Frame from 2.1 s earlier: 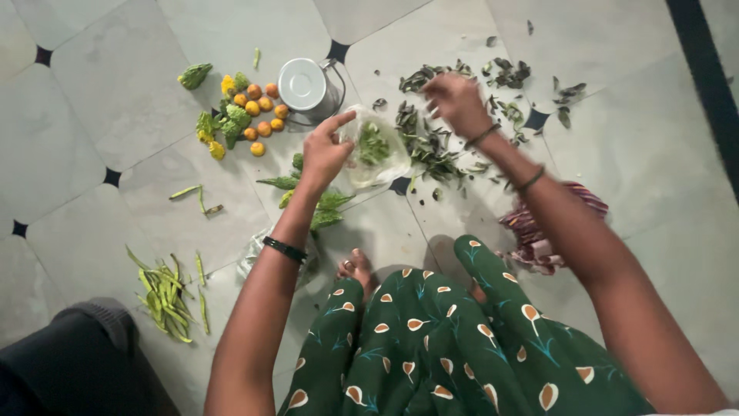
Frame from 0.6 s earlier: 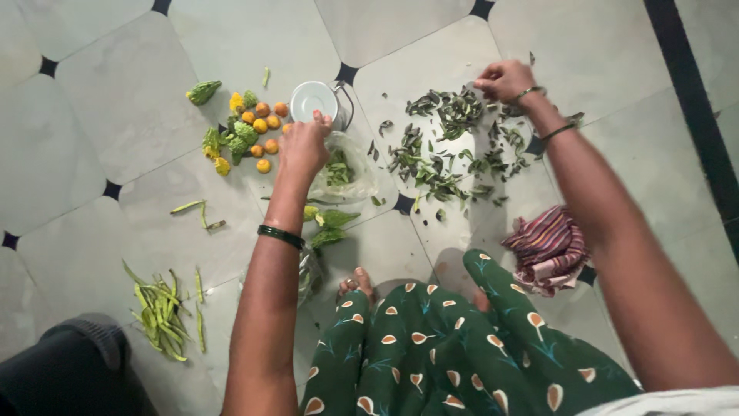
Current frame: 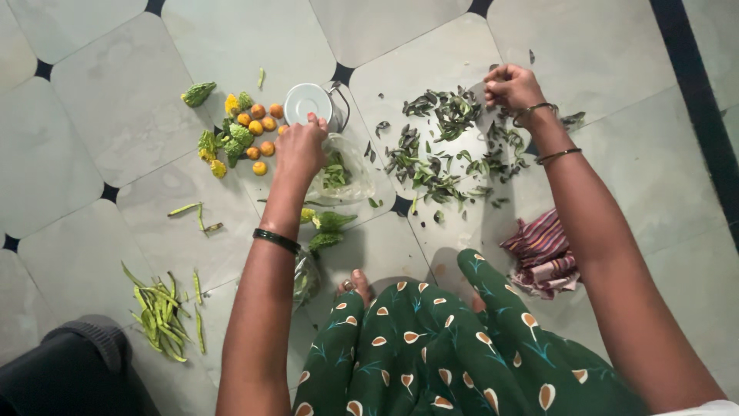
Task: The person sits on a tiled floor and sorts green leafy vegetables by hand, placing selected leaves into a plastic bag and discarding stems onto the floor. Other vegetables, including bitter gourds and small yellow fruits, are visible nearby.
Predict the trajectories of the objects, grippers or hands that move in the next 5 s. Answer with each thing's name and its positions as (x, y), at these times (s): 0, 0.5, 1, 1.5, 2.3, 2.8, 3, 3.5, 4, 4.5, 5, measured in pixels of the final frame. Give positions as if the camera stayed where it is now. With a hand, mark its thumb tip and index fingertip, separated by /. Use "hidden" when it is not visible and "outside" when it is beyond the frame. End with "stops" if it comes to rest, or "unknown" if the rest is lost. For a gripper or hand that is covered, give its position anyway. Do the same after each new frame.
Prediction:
small handful of green leaves: hidden (489, 100) (482, 106) (515, 88) (493, 101) (517, 102) (518, 105) (503, 105) (528, 104) (495, 101) (500, 101)
right hand: (490, 83)/(488, 79) (481, 104)/(477, 102) (476, 114)/(470, 105) (498, 82)/(506, 86) (483, 106)/(489, 105) (518, 90)/(516, 92) (518, 89)/(511, 93) (492, 118)/(504, 114) (526, 92)/(527, 92) (487, 114)/(488, 104) (500, 92)/(487, 84)

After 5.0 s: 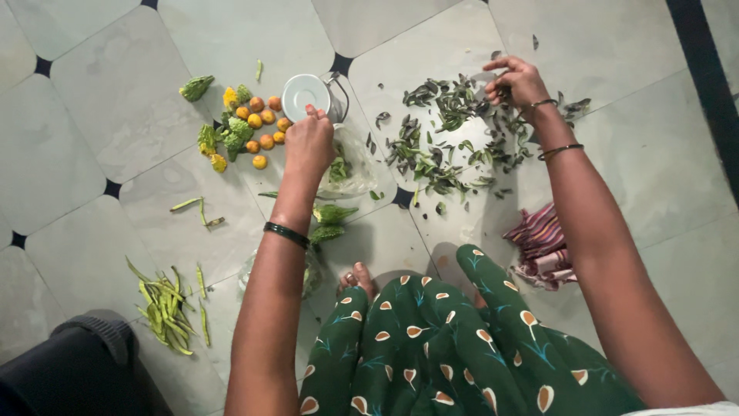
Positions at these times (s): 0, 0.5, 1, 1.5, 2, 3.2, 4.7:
small handful of green leaves: (503, 90) (499, 98) (494, 106) (493, 111) (481, 129) hidden hidden
left hand: (318, 135)/(319, 121) (319, 138)/(319, 113) (319, 136)/(319, 113) (319, 133)/(319, 117) (316, 147)/(321, 111) (309, 161)/(311, 126) (302, 171)/(305, 121)
right hand: (504, 82)/(490, 73) (476, 90)/(480, 88) (485, 100)/(482, 98) (492, 109)/(486, 107) (482, 124)/(483, 124) (485, 116)/(482, 112) (516, 128)/(518, 127)

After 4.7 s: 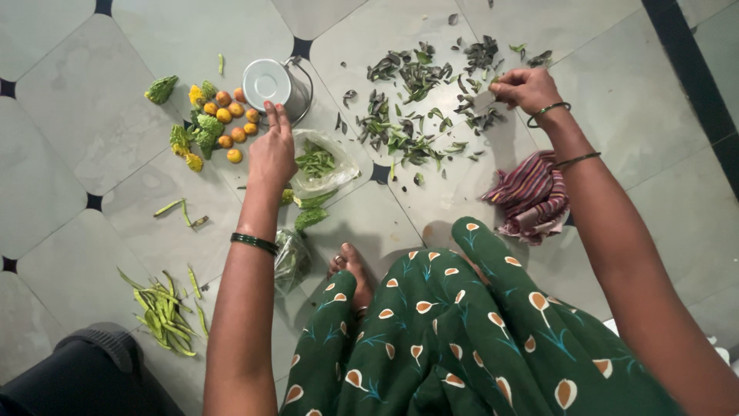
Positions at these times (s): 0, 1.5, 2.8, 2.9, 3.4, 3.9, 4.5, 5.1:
small handful of green leaves: (497, 82) hidden hidden (528, 55) hidden hidden (509, 97) (512, 90)
right hand: (494, 87)/(496, 86) (483, 71)/(491, 69) (513, 44)/(518, 45) (528, 37)/(531, 38) (483, 96)/(478, 97) (467, 116)/(471, 106) (507, 83)/(497, 84) (503, 82)/(503, 82)

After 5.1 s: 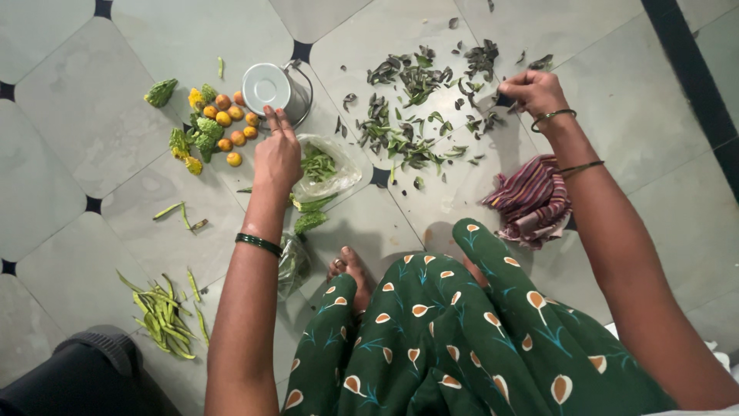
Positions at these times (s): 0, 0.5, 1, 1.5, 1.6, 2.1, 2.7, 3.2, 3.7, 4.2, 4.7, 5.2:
small handful of green leaves: (513, 95) (503, 94) (494, 93) (497, 100) (501, 101) (509, 80) hidden hidden hidden (477, 90) (490, 106) (470, 83)
right hand: (504, 86)/(504, 86) (482, 104)/(486, 99) (483, 101)/(487, 97) (495, 103)/(497, 103) (500, 93)/(500, 93) (505, 70)/(497, 69) (473, 91)/(474, 89) (462, 86)/(464, 84) (460, 102)/(454, 101) (465, 93)/(466, 90) (484, 96)/(475, 94) (465, 89)/(469, 83)

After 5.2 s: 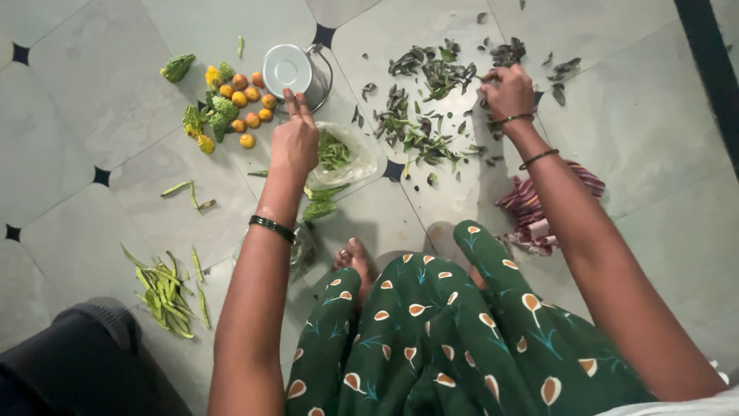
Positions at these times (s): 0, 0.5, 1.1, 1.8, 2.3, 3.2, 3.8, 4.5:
small handful of green leaves: (487, 81) (497, 107) (492, 114) (485, 122) (533, 78) (498, 108) (501, 109) (557, 80)
right hand: (482, 87)/(486, 82) (495, 93)/(488, 89) (476, 137)/(482, 130) (484, 130)/(483, 124) (521, 81)/(524, 79) (487, 117)/(492, 118) (488, 117)/(490, 112) (558, 66)/(551, 71)

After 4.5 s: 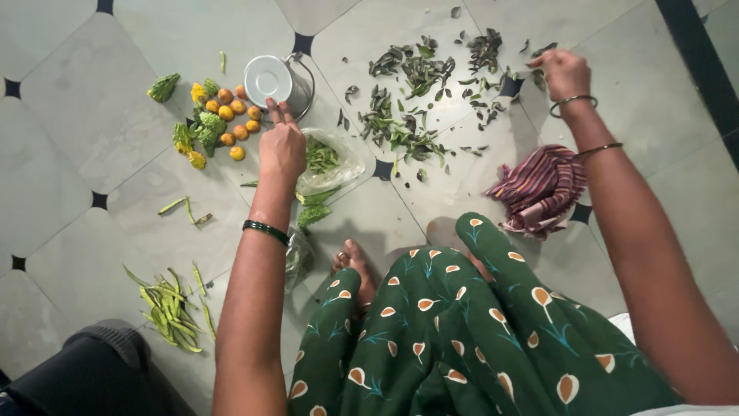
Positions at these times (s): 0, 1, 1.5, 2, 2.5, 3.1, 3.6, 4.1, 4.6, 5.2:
small handful of green leaves: (540, 69) (510, 98) (566, 80) (491, 122) hidden hidden (431, 117) (467, 93) (470, 97) (469, 112)
right hand: (540, 55)/(534, 61) (502, 81)/(507, 89) (564, 57)/(558, 57) (500, 127)/(490, 132) (480, 159)/(473, 156) (441, 151)/(435, 140) (430, 127)/(427, 118) (463, 87)/(464, 92) (465, 99)/(465, 101) (466, 120)/(468, 112)

